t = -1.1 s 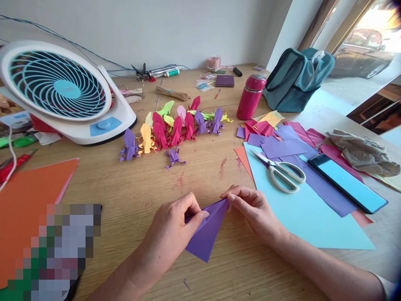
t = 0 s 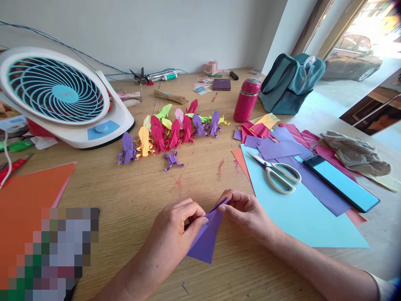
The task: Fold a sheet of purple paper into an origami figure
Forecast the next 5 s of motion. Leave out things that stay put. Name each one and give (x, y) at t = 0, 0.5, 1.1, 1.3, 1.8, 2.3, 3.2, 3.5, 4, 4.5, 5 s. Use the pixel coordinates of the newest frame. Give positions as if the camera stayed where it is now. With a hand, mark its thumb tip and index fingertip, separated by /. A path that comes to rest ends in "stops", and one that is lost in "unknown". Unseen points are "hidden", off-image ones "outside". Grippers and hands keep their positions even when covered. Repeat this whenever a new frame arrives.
folded purple paper: (207, 233) (207, 235) (205, 246) (205, 251) (205, 253) (203, 253) (207, 237) (208, 228) (207, 225) (208, 225) (203, 224)
left hand: (203, 217)/(201, 230) (202, 218)/(201, 230) (208, 219)/(205, 227) (210, 218)/(205, 226) (207, 217)/(205, 228) (207, 216)/(205, 228) (202, 220)/(208, 222) (199, 218)/(198, 224) (195, 211)/(191, 220) (195, 210)/(191, 219) (194, 210)/(195, 220)
right hand: (219, 206)/(220, 212) (220, 202)/(221, 213) (218, 203)/(221, 217) (216, 206)/(220, 219) (212, 212)/(218, 219) (213, 212)/(221, 221) (218, 205)/(227, 209) (225, 196)/(231, 206) (226, 197)/(232, 206) (227, 196)/(233, 206) (224, 198)/(230, 207)

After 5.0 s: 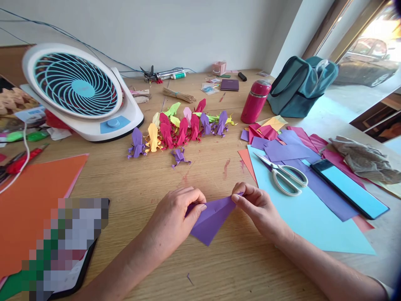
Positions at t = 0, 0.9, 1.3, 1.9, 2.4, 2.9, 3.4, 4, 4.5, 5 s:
folded purple paper: (211, 218) (208, 229) (206, 226) (206, 221) (205, 220) (205, 219) (205, 218) (205, 218) (205, 220) (207, 230)
left hand: (201, 205)/(202, 214) (210, 214)/(209, 221) (198, 213)/(197, 218) (196, 209)/(195, 211) (196, 208)/(194, 211) (196, 206)/(194, 210) (195, 206)/(193, 211) (195, 206)/(193, 211) (194, 209)/(192, 216) (197, 217)/(196, 225)
right hand: (232, 195)/(237, 204) (220, 216)/(225, 222) (223, 214)/(228, 221) (225, 209)/(231, 218) (225, 209)/(232, 219) (226, 209)/(233, 218) (226, 209)/(232, 217) (226, 208)/(232, 217) (225, 209)/(231, 217) (220, 216)/(223, 223)

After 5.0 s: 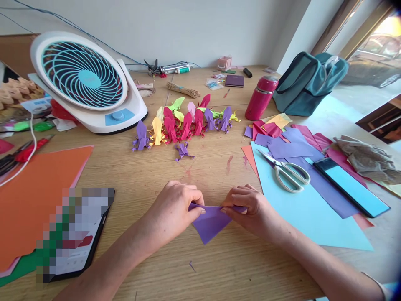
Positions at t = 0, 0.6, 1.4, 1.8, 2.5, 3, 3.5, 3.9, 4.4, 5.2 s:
folded purple paper: (210, 221) (209, 228) (207, 233) (203, 223) (202, 222) (204, 211) stops
left hand: (200, 209)/(199, 216) (202, 212)/(200, 219) (205, 214)/(201, 221) (198, 205)/(195, 212) (200, 200)/(201, 207) (208, 230)/(212, 208) (213, 238)/(216, 208) stops
right hand: (223, 209)/(225, 215) (218, 215)/(221, 221) (219, 220)/(224, 225) (234, 208)/(237, 212) (225, 214)/(212, 216) (243, 238)/(224, 222) (229, 235)/(220, 212) (229, 232)/(225, 210) (232, 230)/(235, 209) (238, 227)/(240, 207)

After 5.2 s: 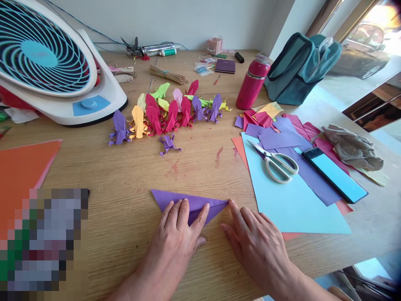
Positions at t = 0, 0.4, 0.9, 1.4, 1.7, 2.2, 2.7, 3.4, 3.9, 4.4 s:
left hand: (201, 234)/(206, 204) (212, 243)/(212, 200) (212, 241)/(213, 199) (214, 241)/(209, 201) (216, 242)/(209, 203) (218, 242)/(209, 203) (219, 244)/(209, 203) (222, 245)/(208, 204) (224, 247)/(208, 204) (220, 246)/(209, 204)
right hand: (226, 222)/(228, 202) (229, 225)/(217, 212) (229, 226)/(217, 207) (229, 225)/(219, 210) (228, 226)/(218, 209) (227, 226)/(218, 210) (228, 228)/(217, 212) (219, 226)/(211, 210) (219, 226)/(211, 209) (222, 226)/(210, 208)

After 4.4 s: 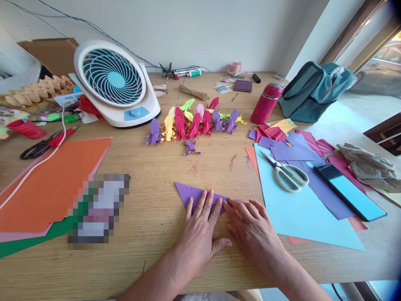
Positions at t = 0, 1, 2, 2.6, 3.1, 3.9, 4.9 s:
folded purple paper: (202, 199) (201, 202) (205, 212) (194, 213) (201, 197) (204, 198) (209, 187)
left hand: (229, 238)/(222, 201) (220, 237)/(212, 201) (210, 209)/(204, 195) (198, 209)/(187, 206) (207, 196)/(203, 198) (206, 204)/(197, 206) (205, 203)/(198, 205)
right hand: (232, 219)/(223, 203) (230, 221)/(222, 205) (231, 222)/(227, 200) (208, 194)/(213, 197) (202, 185)/(202, 187) (209, 173)/(210, 183) (203, 186)/(207, 191)

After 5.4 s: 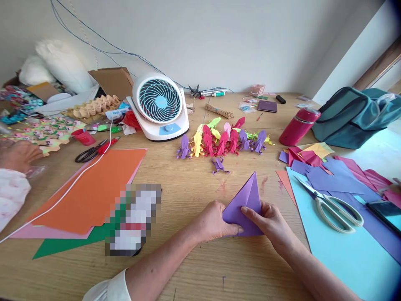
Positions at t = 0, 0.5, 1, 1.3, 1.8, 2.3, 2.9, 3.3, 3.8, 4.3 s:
folded purple paper: (244, 209) (244, 204) (243, 200) (241, 199) (228, 220) (229, 216) (245, 193) (244, 190) (240, 194) (236, 200)
left hand: (241, 232)/(234, 229) (241, 233)/(235, 230) (242, 229)/(238, 226) (243, 225)/(240, 217) (235, 202)/(228, 206) (230, 193)/(223, 202) (233, 198)/(219, 209) (232, 196)/(219, 207) (231, 196)/(222, 207) (229, 194)/(218, 202)
right hand: (239, 214)/(241, 216) (237, 214)/(245, 222) (238, 211)/(247, 222) (237, 214)/(248, 223) (233, 234)/(235, 229) (234, 229)/(237, 229) (245, 207)/(241, 207) (242, 208)/(246, 213) (242, 209)/(244, 215) (243, 213)/(238, 216)

